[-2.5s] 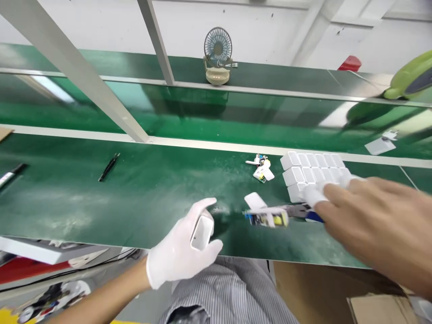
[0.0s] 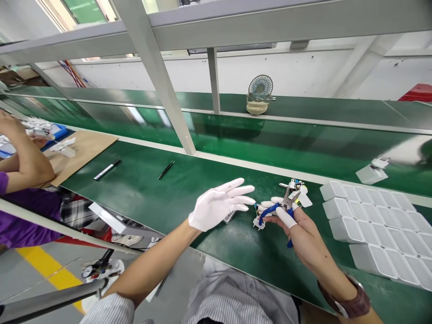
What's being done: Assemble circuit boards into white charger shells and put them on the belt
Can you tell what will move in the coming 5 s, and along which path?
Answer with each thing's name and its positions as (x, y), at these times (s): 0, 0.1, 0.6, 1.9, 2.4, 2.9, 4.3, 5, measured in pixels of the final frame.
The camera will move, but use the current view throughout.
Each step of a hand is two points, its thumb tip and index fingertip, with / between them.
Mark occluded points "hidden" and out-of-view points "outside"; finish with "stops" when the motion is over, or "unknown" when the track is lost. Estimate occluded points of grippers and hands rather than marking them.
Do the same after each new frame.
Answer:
left hand: (228, 194)/(244, 181) (226, 187)/(245, 178) (270, 234)/(271, 221) unknown
right hand: (277, 207)/(271, 203) (278, 207)/(271, 203) (281, 196)/(273, 189) unknown

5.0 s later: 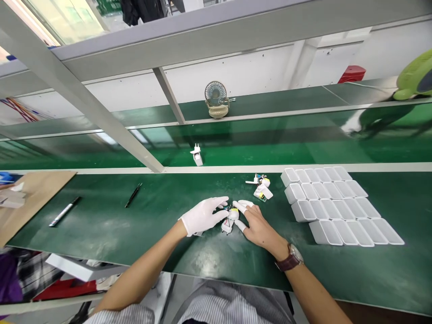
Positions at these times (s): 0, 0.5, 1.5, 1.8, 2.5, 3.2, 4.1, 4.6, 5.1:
circuit board with wired plug cap: (231, 217) (229, 210) (233, 212) (234, 215) (216, 223) (230, 218) (225, 237) (230, 240) (235, 245)
black tweezers: (134, 194) (134, 194) (134, 194) (134, 194) (197, 205) (253, 215) (263, 233) hidden hidden
left hand: (228, 212)/(231, 199) (237, 216)/(236, 201) (235, 220)/(233, 203) (182, 199)/(180, 191) (202, 214)/(206, 217) (226, 226)/(224, 210) (240, 244)/(233, 219) (239, 241)/(238, 221) (242, 241)/(247, 232)
right hand: (240, 220)/(233, 203) (244, 219)/(242, 202) (239, 222)/(242, 203) (238, 222)/(238, 207) (224, 224)/(209, 208) (233, 221)/(236, 204) (251, 243)/(246, 249) (249, 244)/(250, 251) (255, 249)/(252, 259)

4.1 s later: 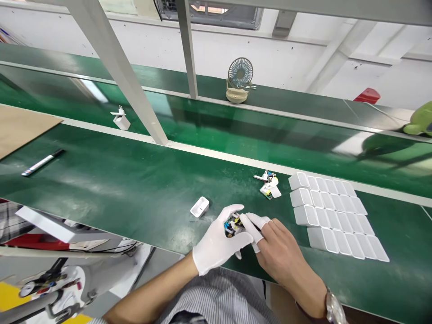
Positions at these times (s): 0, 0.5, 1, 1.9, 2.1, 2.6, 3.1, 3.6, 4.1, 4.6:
circuit board with wired plug cap: (234, 225) (237, 229) (242, 234) (246, 234) (247, 236) (249, 241) (249, 244) (249, 244) (244, 231) (240, 220)
left hand: (251, 235)/(242, 209) (248, 232)/(247, 212) (252, 232)/(254, 225) (261, 238)/(256, 219) (266, 244)/(258, 222) (266, 249)/(258, 221) (265, 252)/(262, 231) (266, 248)/(261, 227) (262, 228)/(252, 186) (266, 238)/(252, 180)
right hand: (260, 236)/(252, 240) (258, 236)/(255, 243) (264, 242)/(258, 251) (267, 239)/(260, 244) (266, 243)/(254, 239) (266, 252)/(256, 248) (267, 255)/(254, 240) (269, 249)/(253, 232) (294, 229)/(287, 215) (292, 226)/(293, 214)

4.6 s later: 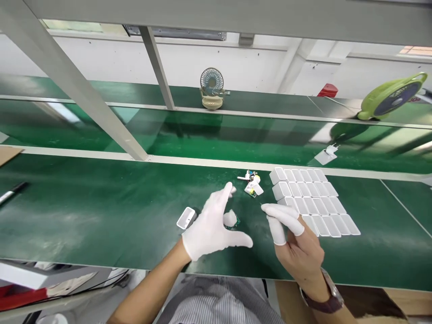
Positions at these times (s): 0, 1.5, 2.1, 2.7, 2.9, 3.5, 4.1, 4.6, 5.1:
white charger shell: (186, 218) (186, 218) (186, 218) (209, 191) (206, 194) (207, 200) (205, 186) (216, 182) (216, 182)
circuit board with wired plug cap: (231, 220) (231, 220) (231, 220) (221, 217) (218, 217) (223, 212) (223, 208) (231, 214) (227, 213)
white charger shell: (288, 204) (288, 204) (288, 204) (288, 204) (288, 204) (288, 204) (288, 204) (288, 204) (267, 189)
left hand: (248, 239)/(232, 185) (103, 191)/(106, 186) (177, 233)/(181, 195) (218, 198)/(214, 177) (211, 206)/(209, 175) (212, 214)/(214, 186) (214, 200)/(212, 184) (276, 202)/(281, 192) (266, 194)/(266, 191)
right hand: (271, 223)/(266, 212) (252, 236)/(247, 230) (245, 229)/(234, 213) (227, 217)/(224, 200) (220, 230)/(232, 217) (230, 220)/(231, 218) (228, 218)/(229, 200) (226, 216)/(226, 202) (229, 220)/(228, 207)

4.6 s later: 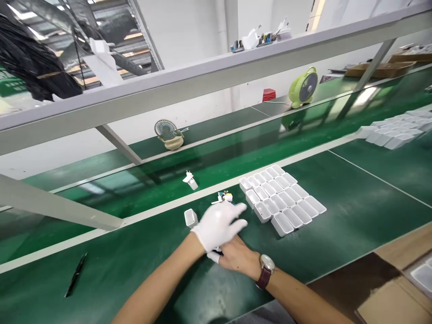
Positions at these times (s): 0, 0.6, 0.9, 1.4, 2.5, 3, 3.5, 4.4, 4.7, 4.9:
circuit board with wired plug cap: (217, 249) (212, 251) (213, 248) (223, 248) (219, 262) (218, 263) (217, 262) (216, 252) (216, 252) (219, 233)
white charger shell: (263, 212) (224, 216) (180, 264) (197, 263) (204, 265) (205, 265) (204, 264) (204, 262) (205, 258) (206, 253)
left hand: (242, 222)/(245, 208) (223, 221)/(225, 218) (188, 259)/(189, 258) (208, 276)/(201, 254) (206, 268)/(197, 271) (206, 265)/(202, 272) (206, 264)/(201, 271) (204, 265)/(206, 249) (202, 257)/(205, 253) (209, 266)/(204, 241)
right hand: (211, 255)/(207, 239) (214, 258)/(209, 244) (218, 255)/(210, 242) (224, 262)/(219, 239) (219, 277)/(206, 261) (219, 278)/(204, 259) (216, 276)/(204, 255) (220, 266)/(204, 260) (219, 262)/(203, 259) (214, 255)/(207, 247)

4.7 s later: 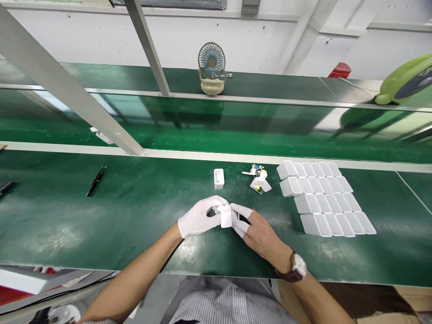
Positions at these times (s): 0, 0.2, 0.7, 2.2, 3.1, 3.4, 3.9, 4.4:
circuit board with wired plug cap: (231, 214) (239, 201) (230, 209) (245, 217) (228, 212) (229, 211) (230, 214) (185, 137)
white charger shell: (225, 217) (228, 214) (227, 221) (237, 211) (229, 225) (230, 224) (225, 221) (195, 141)
left hand: (227, 216)/(229, 213) (230, 225)/(229, 201) (234, 229)/(231, 202) (233, 231)/(225, 198) (235, 231)/(236, 210) (235, 232)/(237, 210) (236, 228)/(231, 219) (197, 146)/(189, 147)
right hand: (239, 226)/(227, 218) (239, 219)/(234, 209) (241, 216)/(234, 208) (251, 224)/(246, 213) (241, 219)/(235, 212) (244, 218)/(236, 212) (239, 231)/(236, 218) (261, 238)/(257, 224)

